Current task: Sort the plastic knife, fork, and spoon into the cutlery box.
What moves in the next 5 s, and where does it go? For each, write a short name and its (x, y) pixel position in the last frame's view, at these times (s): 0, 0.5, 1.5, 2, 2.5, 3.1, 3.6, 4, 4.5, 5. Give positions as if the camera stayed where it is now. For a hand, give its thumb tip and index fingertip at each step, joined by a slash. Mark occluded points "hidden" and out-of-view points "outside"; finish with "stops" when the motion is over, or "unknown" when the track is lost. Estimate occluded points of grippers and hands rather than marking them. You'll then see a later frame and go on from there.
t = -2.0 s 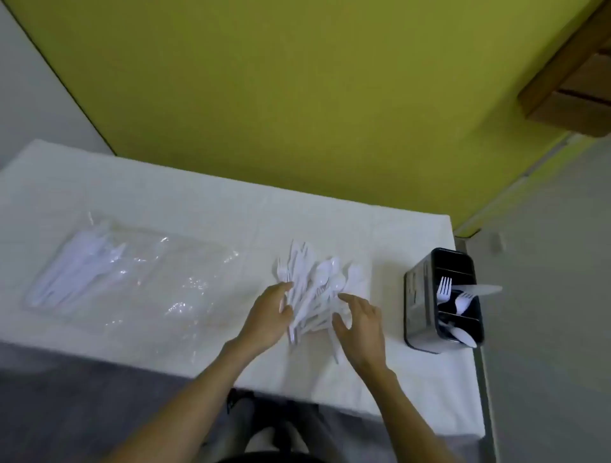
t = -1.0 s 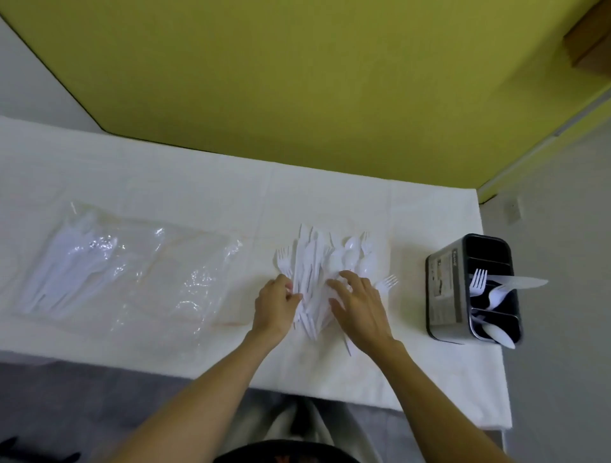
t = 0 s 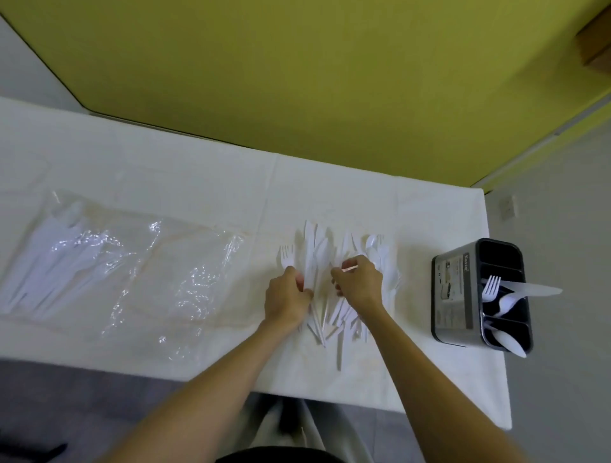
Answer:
bunch of white plastic knives: (309, 265) (274, 270) (275, 272) (304, 264) (313, 266) (340, 238) (501, 200) (511, 248) (499, 270) (502, 269)
bunch of white plastic knives: (344, 270) (333, 275) (324, 268) (342, 271) (353, 267) (463, 239) (550, 264) (537, 268) (537, 281) (530, 284)
left hand: (306, 288)/(302, 285) (281, 280)/(280, 281) (284, 283)/(281, 283) (319, 277)/(301, 280) (317, 277)/(308, 282) (351, 249)/(341, 255) (532, 226)/(521, 221) (521, 273)/(510, 269) (506, 276)/(517, 262) (337, 290)/(337, 278)
right hand: (338, 270)/(342, 270) (324, 281)/(328, 290) (312, 270)/(324, 279) (334, 276)/(343, 282) (347, 275)/(354, 284) (450, 246)/(447, 242) (550, 270)/(554, 288) (543, 273)/(538, 276) (575, 288)/(564, 262) (416, 294)/(407, 280)

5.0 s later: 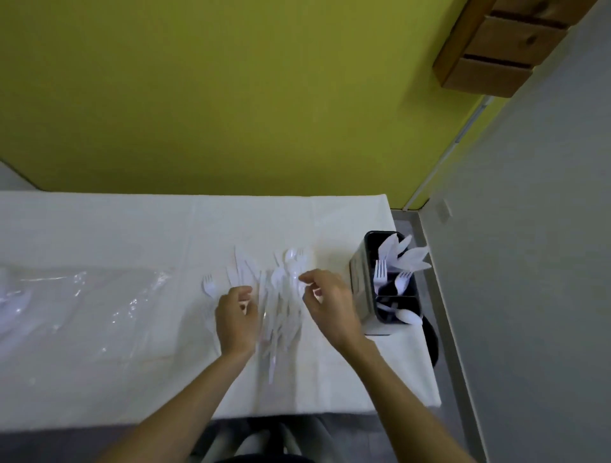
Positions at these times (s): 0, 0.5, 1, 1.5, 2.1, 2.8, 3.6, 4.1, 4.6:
small bunch of white plastic knives: (241, 277) (241, 277) (241, 277) (234, 289) (228, 297) (347, 209) (376, 256) stops
small bunch of white plastic knives: hidden (258, 297) (262, 301) (264, 289) (261, 276) (439, 250) (405, 254) (406, 259) (406, 259)
left hand: (250, 303)/(251, 292) (218, 307)/(209, 309) (229, 294)/(228, 301) (238, 299)/(231, 309) (229, 304)/(223, 314) (359, 220)/(362, 226) (370, 265)/(376, 246) (303, 347)/(274, 335) (251, 325)/(242, 331)
right hand: (311, 289)/(302, 279) (256, 307)/(257, 303) (263, 307)/(260, 309) (269, 300)/(270, 301) (256, 278)/(263, 282) (432, 241)/(434, 250) (412, 247)/(419, 228) (307, 315)/(323, 309) (298, 314)/(302, 308)

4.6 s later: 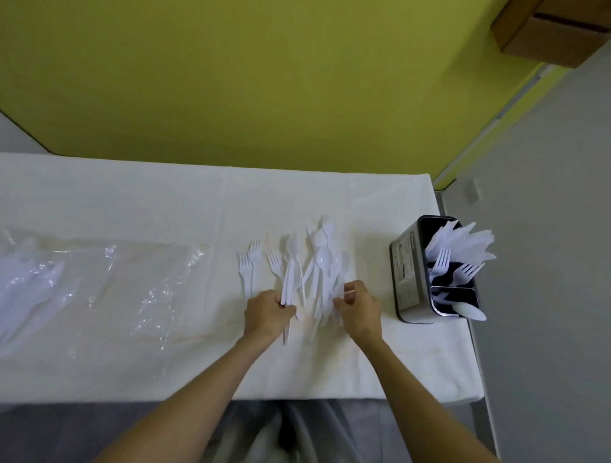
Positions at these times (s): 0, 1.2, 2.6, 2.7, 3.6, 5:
white plastic knife: hidden (326, 301) (315, 283) (313, 268) (441, 230) (443, 242)
few white plastic knives: hidden (343, 281) (342, 283) (347, 273) (459, 233) (467, 245)
left hand: (291, 308)/(283, 313) (312, 301)/(305, 312) (310, 302)/(307, 298) (312, 291)/(309, 275) (441, 244)/(440, 239) (301, 282)/(299, 268)
right hand: (339, 298)/(343, 292) (343, 273)/(345, 275) (335, 277)/(343, 287) (339, 276)/(344, 280) (464, 236)/(467, 234) (336, 287)/(337, 284)

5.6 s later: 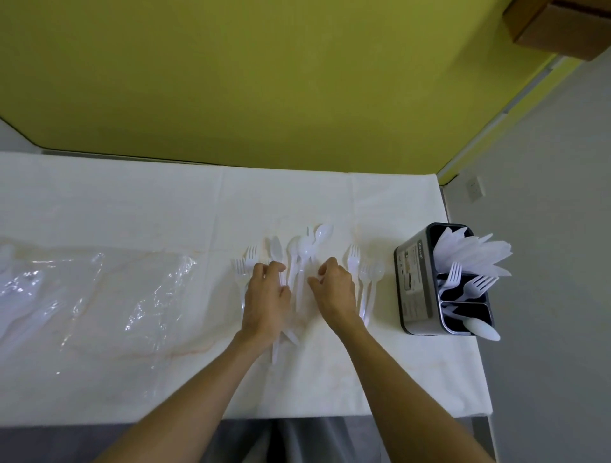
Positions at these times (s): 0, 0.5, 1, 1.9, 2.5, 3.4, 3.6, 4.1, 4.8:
white plastic knife: hidden (345, 284) (335, 290) (538, 238) (462, 245) (478, 252) hidden hidden hidden
bunch of white plastic forks: (244, 284) (244, 284) (244, 284) (244, 284) (244, 284) (244, 284) (244, 284) (251, 294) (263, 289)
left hand: (283, 284)/(283, 265) (298, 287)/(301, 271) (255, 319)/(252, 316) (332, 286)/(338, 290) (319, 294)/(328, 297) (276, 314)/(283, 311) (267, 311)/(256, 305) (267, 312)/(250, 304) (271, 296)/(260, 298)
right hand: (316, 276)/(322, 275) (341, 294)/(350, 285) (333, 294)/(332, 296) (550, 250)/outside (469, 258)/(471, 247) (373, 293)/(395, 288) (361, 280)/(360, 285) (330, 250)/(331, 261) (292, 290)/(299, 293)

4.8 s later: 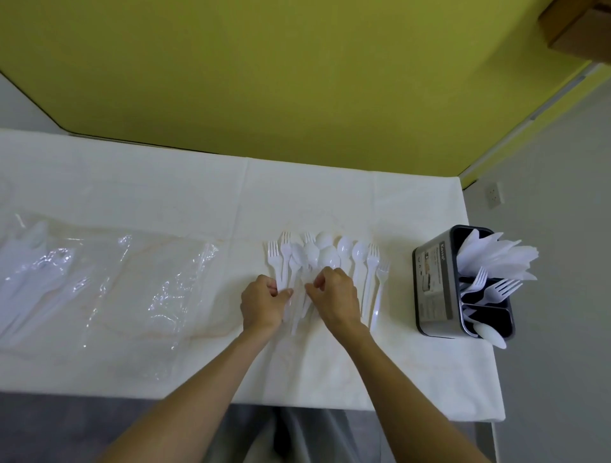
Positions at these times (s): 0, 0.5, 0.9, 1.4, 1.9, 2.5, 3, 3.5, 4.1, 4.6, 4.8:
bunch of white plastic forks: (281, 281) (279, 278) (277, 277) (267, 278) (253, 280) (266, 282) (286, 281) (302, 280) (433, 257) (499, 261) (510, 265)
bunch of white plastic forks: hidden hidden hidden (316, 265) (321, 262) (349, 259) (379, 289) (380, 279) (538, 289) (509, 295) (509, 295)
left hand: (289, 287)/(278, 289) (284, 279)/(274, 284) (292, 285)/(273, 289) (269, 292)/(258, 299) (261, 295)/(249, 306) (274, 295)/(264, 305) (297, 294)/(285, 305) (311, 292)/(304, 304) (453, 277)/(452, 289) (506, 281)/(489, 291) (514, 290)/(503, 297)
right hand: (310, 283)/(317, 286) (322, 274)/(328, 275) (305, 289)/(317, 296) (329, 265)/(332, 266) (327, 262)/(325, 261) (343, 250)/(345, 263) (364, 276)/(383, 284) (372, 281)/(377, 286) (532, 290)/(540, 298) (553, 267)/(551, 254) (549, 262)/(571, 252)

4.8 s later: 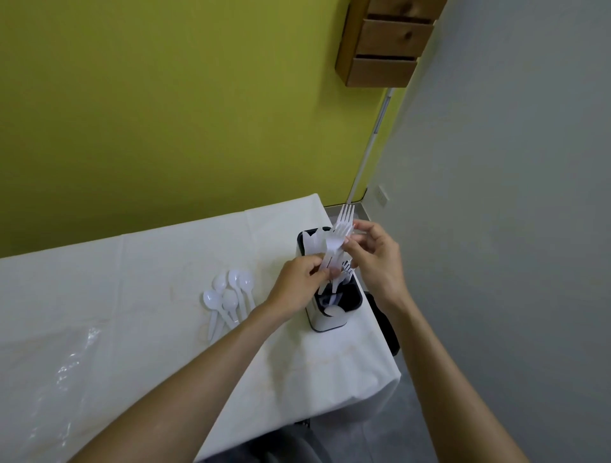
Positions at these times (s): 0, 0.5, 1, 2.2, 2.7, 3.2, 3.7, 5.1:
bunch of white plastic forks: (334, 248) (333, 261) (327, 268) stops
bunch of white plastic spoons: (238, 300) (238, 300) (238, 300) (230, 334) (253, 319) (285, 292) (371, 282) (351, 299)
pair of white plastic spoons: (218, 310) (218, 310) (218, 310) (202, 331) (218, 306) (204, 322) (291, 261) (330, 292)
left hand: (337, 266)/(335, 275) (324, 280)/(326, 276) (278, 291)/(279, 277) (197, 346)/(191, 351) (222, 314)/(207, 311) (205, 332)/(198, 329) (300, 268)/(300, 269) (321, 314)/(318, 280)
right hand: (342, 237)/(348, 225) (341, 262)/(350, 243) (323, 269)/(320, 246) (220, 341)/(233, 334) (241, 327)/(248, 324) (269, 302)/(275, 299) (355, 279)/(363, 288) (347, 310)/(354, 275)

